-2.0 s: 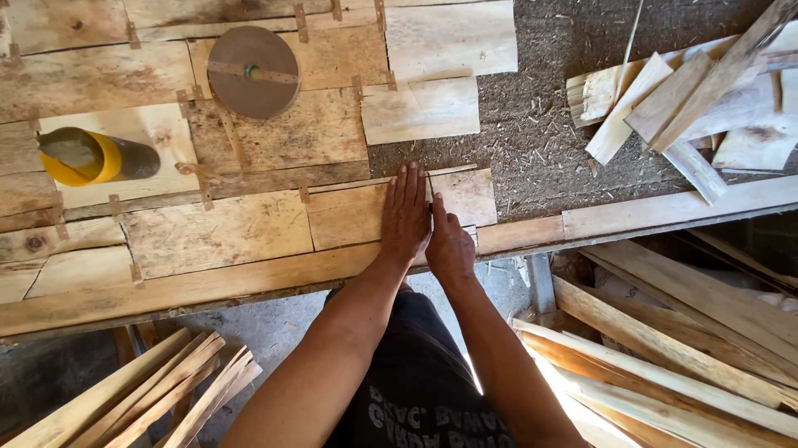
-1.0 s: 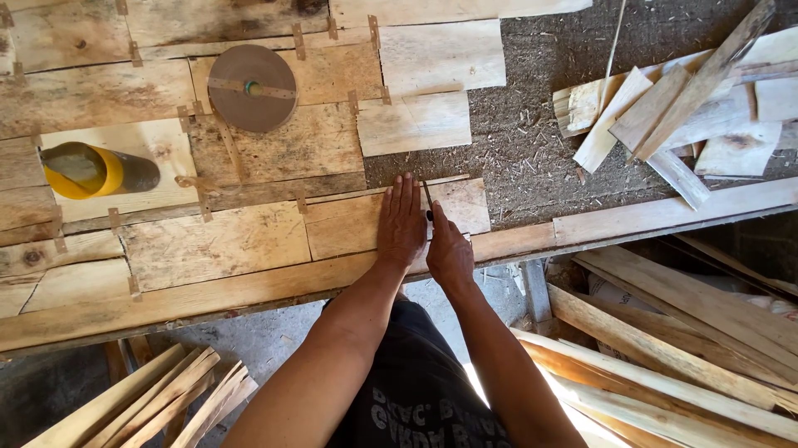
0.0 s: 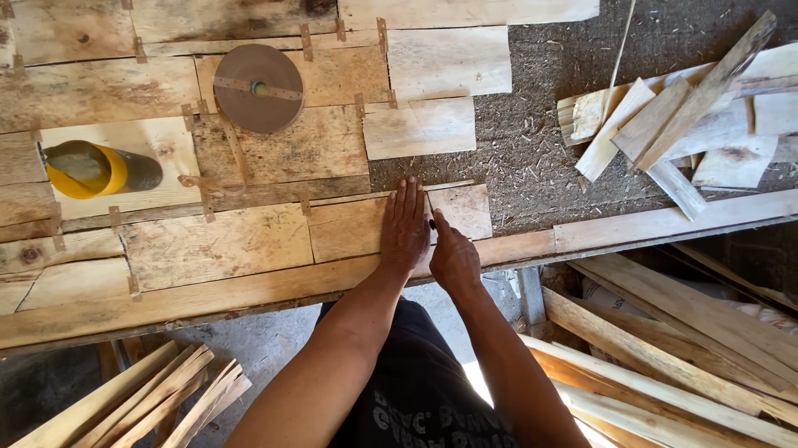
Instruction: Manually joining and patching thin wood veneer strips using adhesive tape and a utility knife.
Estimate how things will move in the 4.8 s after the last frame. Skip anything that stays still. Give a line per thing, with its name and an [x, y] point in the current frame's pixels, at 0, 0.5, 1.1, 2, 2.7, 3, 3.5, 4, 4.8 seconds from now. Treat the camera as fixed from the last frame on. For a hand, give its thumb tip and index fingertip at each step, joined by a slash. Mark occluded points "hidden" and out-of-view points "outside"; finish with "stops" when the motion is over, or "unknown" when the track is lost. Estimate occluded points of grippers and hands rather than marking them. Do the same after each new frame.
red utility knife: [431, 220] [477, 193] [456, 171] [565, 185] [435, 162] [477, 167] [626, 210] [668, 190] [750, 157]
bunch of grey-tan veneer scraps: [675, 113] [675, 113] [675, 113] [675, 113] [675, 113] [675, 113] [675, 113] [697, 132] [787, 101]
left hand: [426, 213]/[418, 184] [426, 214]/[417, 184] [426, 213]/[419, 183] [429, 213]/[418, 183] [427, 212]/[415, 185] [428, 213]/[416, 184] [442, 213]/[432, 183] [454, 234]/[443, 206] [488, 261]/[477, 231]
right hand: [443, 245]/[438, 211] [469, 206]/[471, 189] [449, 185]/[453, 184] [542, 189]/[561, 183] [431, 181]/[441, 177] [460, 180]/[471, 169] [607, 208]/[614, 210] [648, 178]/[659, 185] [729, 144]/[735, 147]

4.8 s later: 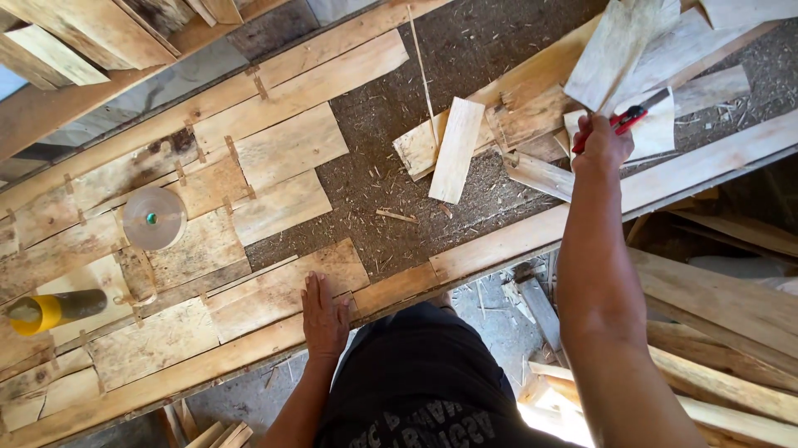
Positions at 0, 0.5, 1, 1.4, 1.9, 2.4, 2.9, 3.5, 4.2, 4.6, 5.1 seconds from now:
red utility knife: [627, 118] [591, 121] [498, 103] [499, 107] [481, 196] [472, 235] [395, 303] [406, 225] [405, 192] [400, 190] [397, 192]
tapered orange-brown veneer strip: hidden hidden hidden hidden [518, 141] [465, 179] [370, 248] [360, 241] [362, 222] stops
bunch of grey-tan veneer scraps: [620, 52] [578, 47] stops
left hand: [345, 298]/[321, 274] [350, 297]/[326, 273] [357, 302]/[334, 278] [358, 303]/[331, 279] [402, 266]/[390, 241] [457, 237]/[456, 215] [358, 232]/[378, 235] [338, 249]/[337, 252] [334, 259]/[331, 257] [339, 268]/[319, 253] [342, 264]/[326, 243]
right hand: [596, 113]/[609, 112] [577, 130]/[597, 121] [521, 114]/[502, 84] [524, 114]/[504, 99] [501, 188]/[477, 181] [464, 236]/[461, 217] [399, 301]/[379, 288] [390, 241]/[397, 235] [395, 211]/[399, 211] stops

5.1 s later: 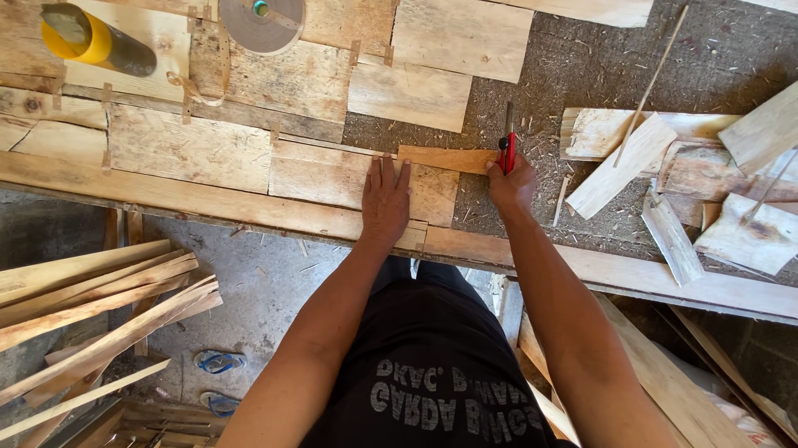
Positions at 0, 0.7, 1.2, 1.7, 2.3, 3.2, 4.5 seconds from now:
red utility knife: [509, 149] [509, 150] [448, 163] [436, 159] [433, 160] [477, 149] [505, 143]
tapered orange-brown veneer strip: [448, 159] [449, 159] [442, 156] [443, 154] [448, 152] [448, 159] [506, 136]
left hand: [408, 187]/[405, 157] [412, 188]/[407, 158] [413, 188]/[406, 157] [416, 189]/[404, 158] [415, 188]/[402, 157] [414, 189]/[405, 160] [491, 193]/[501, 152]
right hand: [488, 164]/[495, 166] [488, 164]/[500, 165] [461, 168]/[458, 162] [455, 163]/[448, 156] [460, 165]/[448, 159] [484, 160]/[481, 152] [510, 167]/[516, 133]

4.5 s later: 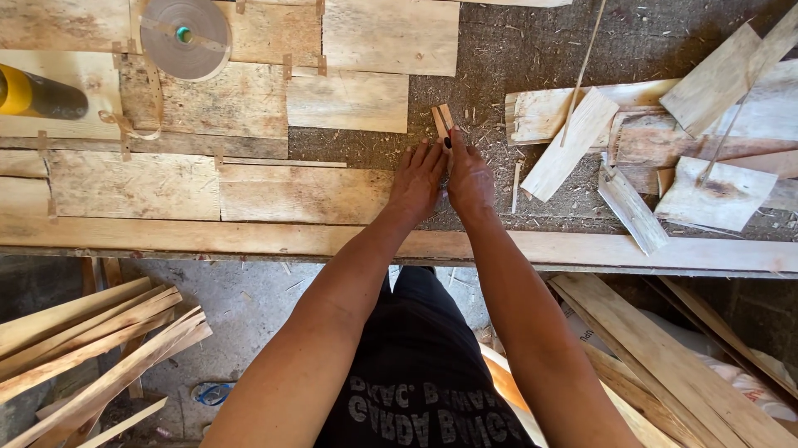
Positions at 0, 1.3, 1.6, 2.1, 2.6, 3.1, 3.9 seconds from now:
red utility knife: [448, 139] [449, 148] [451, 161] [453, 181] [460, 204] [473, 238] [501, 166]
tapered orange-brown veneer strip: [446, 132] [449, 134] [450, 139] [452, 145] [457, 152] [464, 175] [479, 149]
left hand: [441, 191]/[445, 149] [433, 180]/[443, 149] [426, 183]/[443, 150] [424, 186]/[443, 150] [423, 188]/[443, 153] [429, 186]/[451, 155] [414, 169]/[430, 139]
right hand: [457, 162]/[456, 128] [464, 181]/[459, 136] [464, 190]/[459, 148] [465, 214]/[464, 172] [476, 240]/[469, 197] [487, 265]/[482, 231] [498, 196]/[517, 160]

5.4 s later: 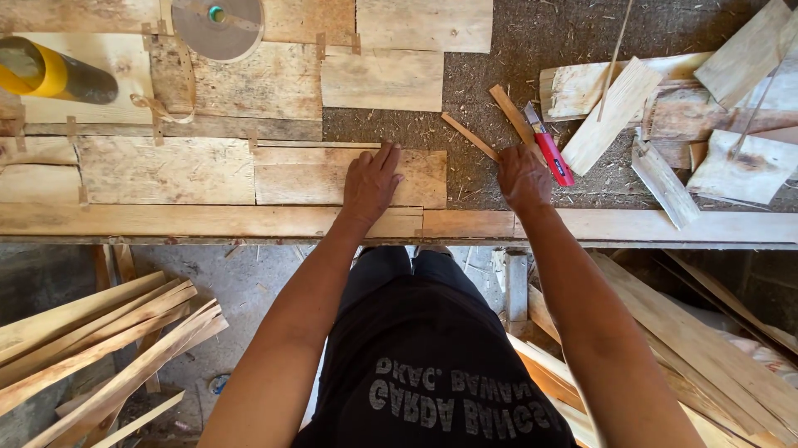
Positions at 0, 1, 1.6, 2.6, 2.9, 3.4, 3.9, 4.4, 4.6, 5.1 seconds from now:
narrow orange-brown veneer sliver: [471, 137] [425, 140] stops
left hand: [400, 179]/[395, 147] [397, 183]/[388, 161] [400, 181]/[379, 140] stops
right hand: [500, 159]/[506, 160] [470, 146]/[469, 138] [470, 148]/[467, 139] [471, 146]/[458, 137] [459, 141]/[453, 135] [442, 169]/[433, 140] [443, 171]/[430, 139] [457, 144]/[453, 139] [455, 140]/[453, 140] [451, 144]/[446, 140]

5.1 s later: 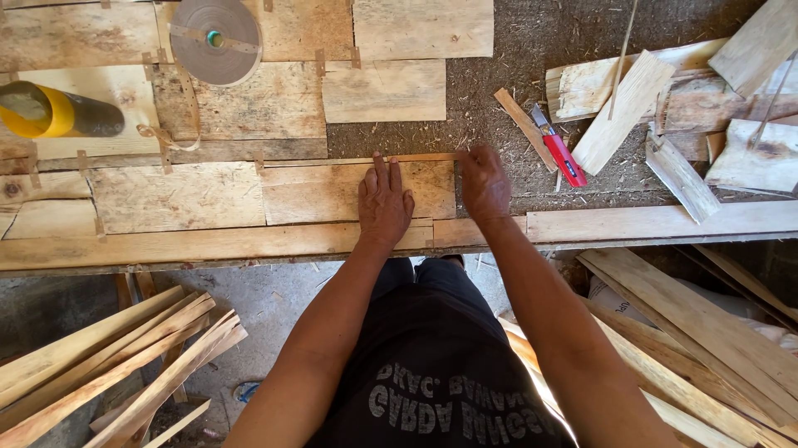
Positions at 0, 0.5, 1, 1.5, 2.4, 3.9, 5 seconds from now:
red utility knife: [560, 152] [560, 152] [560, 152] [570, 154] [545, 155] [469, 188] [466, 188]
left hand: [407, 194]/[392, 158] [408, 192]/[390, 156] [430, 185]/[437, 161] [434, 192]/[443, 164] [429, 192]/[440, 162] [433, 190]/[445, 160] [435, 188]/[445, 159]
right hand: [461, 160]/[457, 155] [453, 181]/[449, 156] [454, 180]/[450, 153] [531, 160]/[551, 132] [523, 166]/[528, 165] [454, 227]/[472, 181] [453, 229]/[469, 184]

